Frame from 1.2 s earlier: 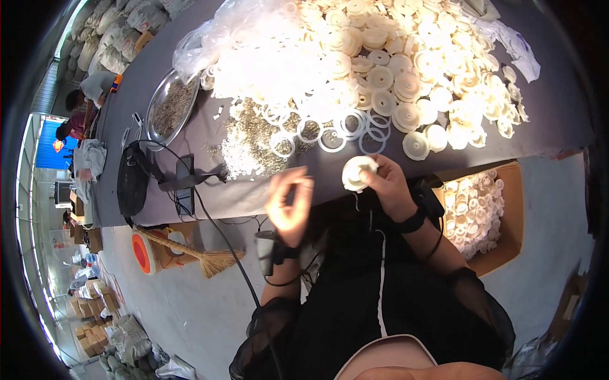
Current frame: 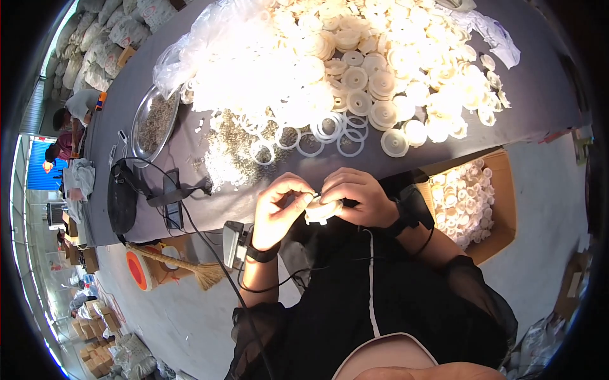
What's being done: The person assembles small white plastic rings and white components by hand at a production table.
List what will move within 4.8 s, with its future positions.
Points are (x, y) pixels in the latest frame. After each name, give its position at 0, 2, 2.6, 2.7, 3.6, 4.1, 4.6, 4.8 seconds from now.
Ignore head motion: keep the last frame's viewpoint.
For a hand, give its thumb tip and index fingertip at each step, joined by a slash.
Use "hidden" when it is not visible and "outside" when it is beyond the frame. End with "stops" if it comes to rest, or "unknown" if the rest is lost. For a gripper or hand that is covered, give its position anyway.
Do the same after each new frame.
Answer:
white round plastic cap: (323, 209) (331, 208) (315, 131) (304, 107) hidden hidden hidden hidden
left hand: (310, 198)/(311, 194) (327, 216)/(324, 199) (308, 136)/(310, 127) (297, 108)/(296, 97) (306, 159)/(307, 150) (299, 160)/(295, 159) (223, 196)/(218, 188) (219, 193)/(214, 187)
right hand: (329, 207)/(324, 201) (338, 210)/(339, 201) (357, 173)/(363, 156) (361, 173)/(364, 158) (350, 169)/(349, 164) (353, 169)/(352, 165) stops

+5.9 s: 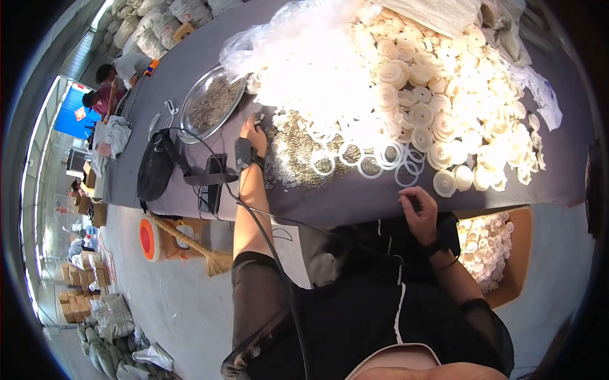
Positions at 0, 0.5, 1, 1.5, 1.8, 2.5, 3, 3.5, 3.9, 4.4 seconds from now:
small white plastic pin: (262, 117) (334, 162) (364, 175) (392, 187) (380, 186) (379, 192) (380, 192) (382, 189) (390, 185) (395, 187)
left hand: (256, 126)/(254, 115) (335, 171)/(329, 160) (379, 201)/(360, 166) (363, 171)/(363, 166) (373, 190)/(377, 184) (368, 194)/(370, 181) (374, 198)/(377, 187) (361, 175)/(359, 164) (373, 193)/(376, 182) (388, 191)/(392, 175)
right hand: (403, 198)/(403, 194) (391, 200)/(386, 194) (387, 193)/(382, 190) (397, 190)/(393, 185) (386, 187)/(380, 182) (383, 196)/(382, 190) (382, 196)/(381, 191) (384, 192)/(383, 186) (396, 187)/(390, 182) (399, 191)/(395, 182)

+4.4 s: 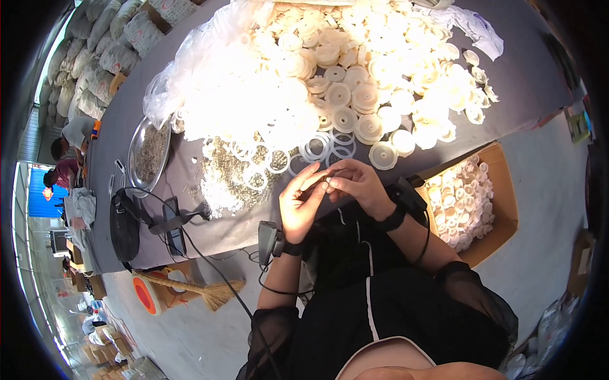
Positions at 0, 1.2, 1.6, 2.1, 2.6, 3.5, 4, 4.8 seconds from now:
white round plastic cap: hidden hidden (317, 177) (318, 183) (325, 184) (331, 192) stops
small white plastic pin: (329, 179) (363, 157) (335, 179) (329, 192) hidden hidden hidden hidden
left hand: (324, 185)/(322, 168) (308, 100)/(311, 92) (315, 199)/(313, 189) (316, 189)/(303, 189) (325, 194)/(315, 184) (327, 203)/(320, 188) (330, 205)/(325, 189) (318, 210)/(310, 192)
right hand: (334, 181)/(328, 173) (372, 161)/(363, 153) (345, 181)/(336, 173) (339, 191)/(335, 187) (338, 191)/(336, 186) (339, 200)/(334, 182) (337, 204)/(332, 189) (336, 197)/(331, 184)

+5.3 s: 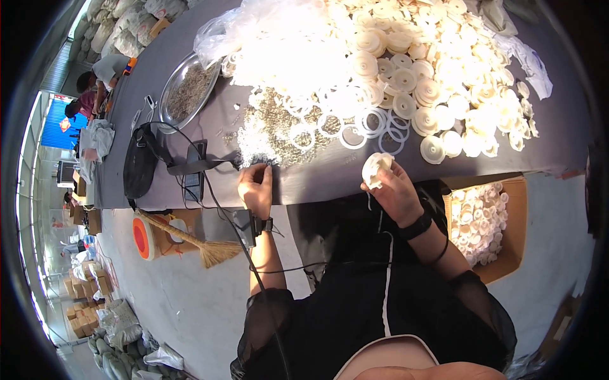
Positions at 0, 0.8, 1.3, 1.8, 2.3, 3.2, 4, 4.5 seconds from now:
white round plastic cap: (377, 169) (354, 211) (354, 205) (361, 202) (367, 190) hidden hidden hidden
small white plastic pin: (236, 106) (236, 106) (236, 106) (236, 106) (236, 106) (236, 106) (236, 106) (287, 123)
left hand: (268, 168)/(264, 167) (345, 200)/(348, 195) (350, 213)/(351, 192) (361, 216)/(360, 199) (363, 198)/(360, 189) (343, 150)/(344, 143) (243, 127)/(239, 116) (246, 106)/(244, 104)
right hand: (381, 170)/(371, 161) (362, 208)/(357, 200) (361, 207)/(361, 200) (366, 204)/(367, 196) (369, 197)/(374, 186) (410, 135)/(418, 116) (349, 177)/(345, 163) (353, 174)/(349, 163)

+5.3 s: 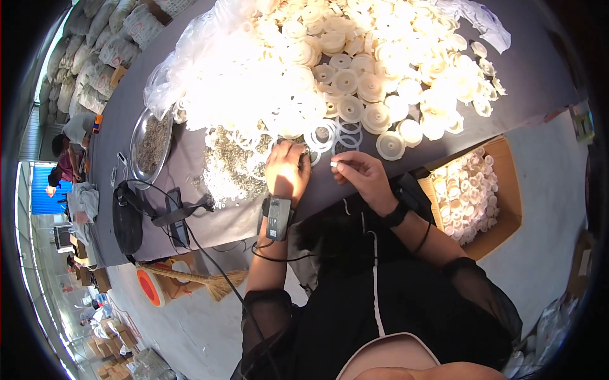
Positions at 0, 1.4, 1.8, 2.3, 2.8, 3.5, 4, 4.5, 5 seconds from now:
white round plastic cap: hidden hidden hidden hidden hidden (309, 79) (342, 154) (335, 169) (342, 176)
small white plastic pin: (334, 164) (341, 161) (344, 168) (341, 173) (348, 152) hidden hidden hidden hidden
small metal spring: hidden (341, 153) (345, 156) (342, 167) hidden hidden hidden hidden hidden
left hand: (303, 154)/(300, 148) (335, 156)/(334, 146) (338, 159)/(337, 151) (339, 165)/(338, 156) (336, 120)/(338, 105) (316, 79)/(313, 71) (334, 168)/(328, 153) (329, 180)/(322, 167) (336, 189)/(330, 176)
right hand: (339, 167)/(334, 162) (351, 163)/(349, 154) (353, 171)/(353, 162) (351, 181)/(354, 175) (359, 157)/(354, 149) (350, 156)/(346, 147) (352, 169)/(347, 160) (345, 183)/(341, 170) (346, 186)/(341, 163)

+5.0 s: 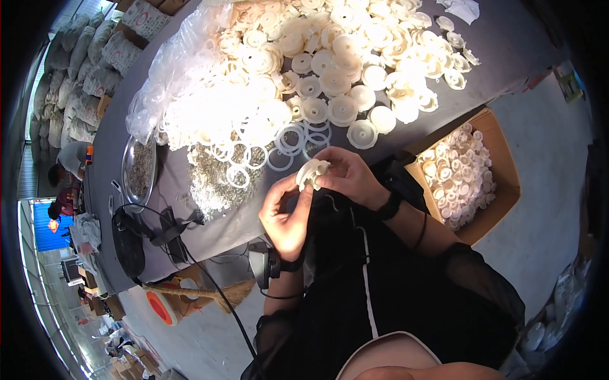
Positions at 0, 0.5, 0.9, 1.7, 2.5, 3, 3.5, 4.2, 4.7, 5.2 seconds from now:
white round plastic cap: (312, 174) (311, 179) (313, 181) (325, 156) (315, 198) (327, 183) (321, 180) (323, 185) (322, 181) (332, 176)
left hand: (308, 187)/(300, 176) (307, 194)/(298, 184) (308, 195)/(300, 183) (275, 168)/(272, 164) (302, 188)/(303, 183) (315, 184)/(318, 177) (320, 198)/(309, 197) (326, 200)/(314, 193) (323, 192)/(313, 186) (330, 192)/(323, 175)
right hand: (317, 183)/(311, 161) (314, 188)/(310, 167) (316, 182)/(313, 167) (330, 156)/(319, 160) (325, 194)/(317, 186) (332, 182)/(333, 173) (328, 179)/(326, 173) (330, 180)/(330, 171) (327, 178)/(329, 168) (333, 175)/(335, 166)

